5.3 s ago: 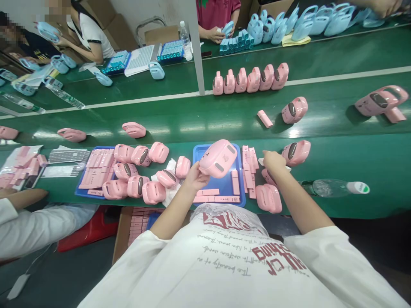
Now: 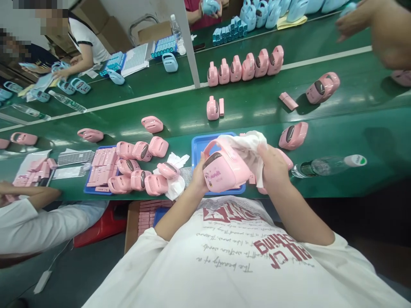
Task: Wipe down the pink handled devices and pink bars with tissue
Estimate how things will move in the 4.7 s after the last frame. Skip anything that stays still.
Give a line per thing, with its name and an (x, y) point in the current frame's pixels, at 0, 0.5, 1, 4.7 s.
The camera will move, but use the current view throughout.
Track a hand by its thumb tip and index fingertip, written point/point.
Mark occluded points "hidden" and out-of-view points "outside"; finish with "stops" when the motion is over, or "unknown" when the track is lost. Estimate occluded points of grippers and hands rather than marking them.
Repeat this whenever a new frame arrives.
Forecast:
pink handled device: (225, 167) (225, 154) (226, 142) (272, 134)
pink handled device: (152, 124) (152, 124) (152, 124) (180, 151)
white tissue: (249, 151) (245, 152) (241, 168) (334, 157)
clear plastic water bottle: (326, 166) (326, 166) (326, 166) (316, 162)
right hand: (257, 144)/(240, 145) (230, 178)/(222, 173) (246, 164)/(229, 152) (332, 159)/(346, 151)

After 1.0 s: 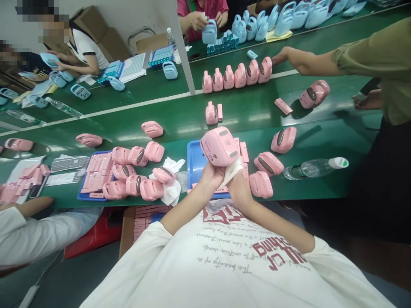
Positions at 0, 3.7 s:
pink handled device: (220, 146) (263, 139)
pink handled device: (152, 129) (174, 153)
white tissue: (232, 172) (320, 160)
clear plastic water bottle: (315, 169) (304, 165)
left hand: (217, 151)/(220, 145) (176, 151)/(174, 153)
right hand: (237, 168)/(222, 156) (318, 162)/(331, 154)

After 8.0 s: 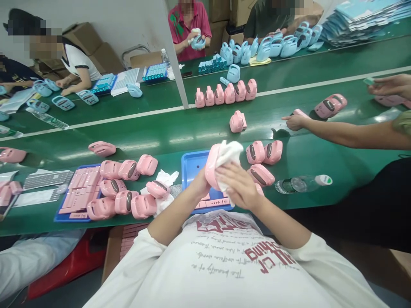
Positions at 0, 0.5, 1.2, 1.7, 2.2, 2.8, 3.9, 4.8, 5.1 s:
pink handled device: (216, 166) (232, 174) (240, 170) (230, 162) (225, 158) (226, 159) (184, 130) (193, 128) (193, 128)
white tissue: (229, 159) (250, 170) (257, 164) (253, 147) (245, 176) (244, 158) (243, 171) (210, 146) (222, 152)
small pink bar: hidden hidden hidden hidden hidden hidden (235, 158) (203, 129) (203, 129)
right hand: (230, 183)/(218, 170) (250, 158)/(237, 153) (244, 153)/(244, 154) (242, 176)/(236, 155) (227, 188)/(221, 175) (239, 174)/(239, 154) (237, 166)/(242, 164) (203, 140)/(206, 139) (222, 145)/(223, 149)

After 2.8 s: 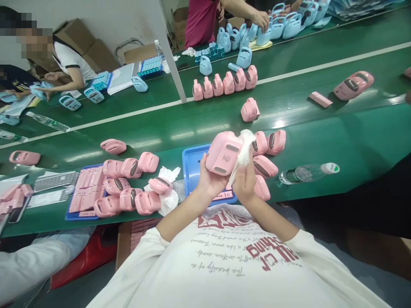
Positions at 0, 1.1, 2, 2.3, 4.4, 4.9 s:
pink handled device: (223, 153) (182, 126) (191, 123) stops
white tissue: (244, 151) (245, 164) (210, 140) (223, 146) hidden hidden
small pink bar: hidden (236, 151) (202, 124) stops
left hand: (209, 151)/(224, 151) (194, 134)/(182, 130) (147, 163)/(156, 166) (143, 163)/(155, 163) unknown
right hand: (239, 168)/(239, 147) (239, 159)/(243, 157) (202, 135)/(206, 134) (221, 138)/(223, 142) unknown

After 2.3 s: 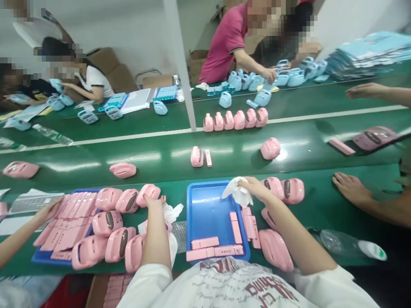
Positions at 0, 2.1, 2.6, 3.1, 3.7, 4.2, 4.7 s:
pink handled device: (148, 194) hidden hidden (211, 250) (232, 255) (227, 247) (230, 246)
white tissue: (237, 191) hidden hidden (395, 236) (279, 196) (240, 228) (245, 222)
clear plastic water bottle: (347, 245) hidden hidden (360, 242) (359, 279) stops

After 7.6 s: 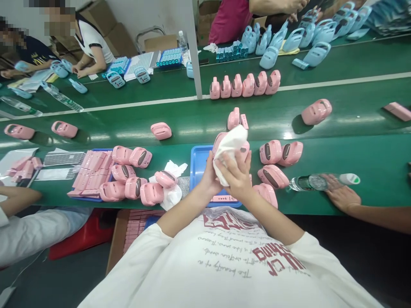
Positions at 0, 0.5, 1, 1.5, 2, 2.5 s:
pink handled device: (227, 157) (222, 153) (217, 162) (197, 144) (186, 126) (188, 128)
pink handled device: (161, 131) (161, 131) (161, 131) (161, 131) (161, 131) (156, 111)
white tissue: (229, 150) (236, 167) (240, 163) (238, 165) (238, 160) (203, 138)
small pink bar: (242, 155) (242, 155) (242, 155) (240, 152) (237, 140) (204, 122)
right hand: (221, 177)/(217, 161) (237, 166)/(225, 155) (235, 158)/(229, 168) (238, 161)/(242, 160) (237, 150)/(241, 149) (203, 129)/(207, 130)

